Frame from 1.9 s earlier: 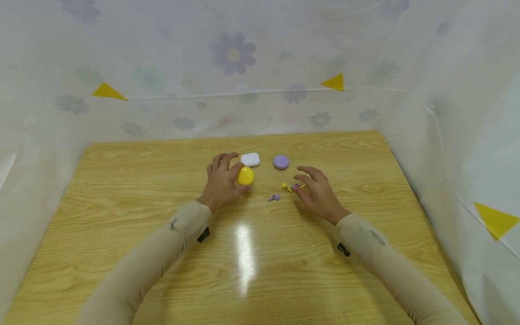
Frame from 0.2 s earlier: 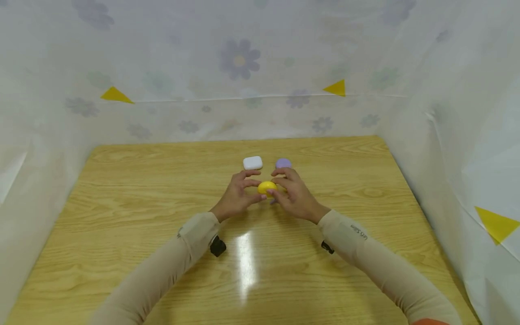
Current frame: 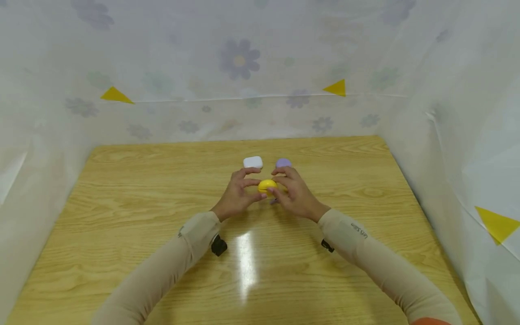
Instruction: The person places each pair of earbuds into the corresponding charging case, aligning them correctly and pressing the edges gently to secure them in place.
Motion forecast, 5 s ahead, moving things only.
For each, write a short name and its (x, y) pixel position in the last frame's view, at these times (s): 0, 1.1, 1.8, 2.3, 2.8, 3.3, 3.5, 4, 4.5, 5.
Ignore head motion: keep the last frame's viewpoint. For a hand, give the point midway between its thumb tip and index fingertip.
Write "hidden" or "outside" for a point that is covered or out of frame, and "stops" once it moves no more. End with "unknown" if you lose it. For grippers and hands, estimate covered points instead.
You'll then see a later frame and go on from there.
yellow earbud: (304, 190) (304, 190) (303, 191) (302, 192) hidden hidden hidden hidden (297, 179) (279, 171)
right hand: (271, 188) (305, 191) (309, 189) (307, 195) (302, 190) (304, 195) (303, 194) (302, 193) (299, 181) (282, 174)

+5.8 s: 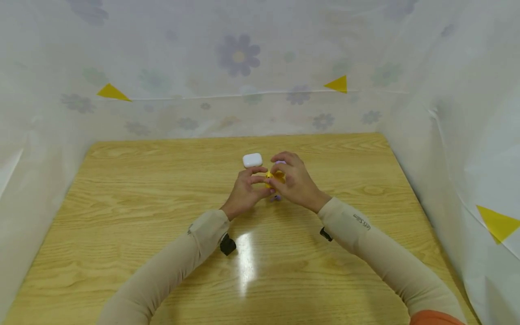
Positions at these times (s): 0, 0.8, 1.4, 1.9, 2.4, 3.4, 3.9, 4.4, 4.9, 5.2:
left hand: (276, 186) (276, 187) (277, 187) (278, 187) (277, 187) (273, 178) (271, 179) stops
right hand: (272, 180) (274, 181) (275, 180) (273, 179) (272, 181) (274, 174) (290, 171) (289, 184) (287, 188) (289, 189)

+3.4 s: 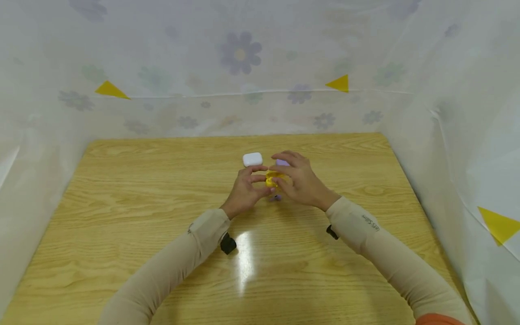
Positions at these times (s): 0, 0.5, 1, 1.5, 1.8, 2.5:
yellow earbud: hidden (289, 188) (289, 188) (285, 187) (285, 187) (291, 167)
right hand: (275, 175) (291, 171) (290, 183) (287, 188) (289, 189) (296, 169)

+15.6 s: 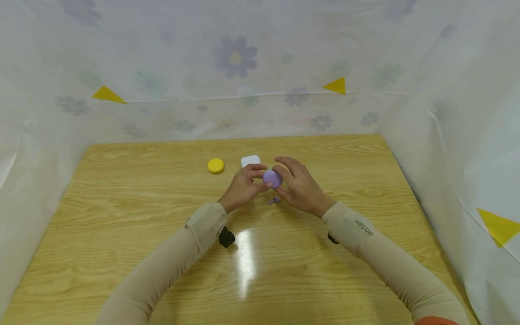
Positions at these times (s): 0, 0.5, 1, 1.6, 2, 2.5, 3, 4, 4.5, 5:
purple earbud: (293, 192) (293, 192) (293, 192) (293, 192) (293, 192) (293, 192) (293, 193) (290, 180) (281, 170) (269, 173)
right hand: (276, 179) (280, 174) (277, 178) (278, 176) (281, 169) (293, 169) (295, 193) (292, 181) (283, 173) (273, 176)

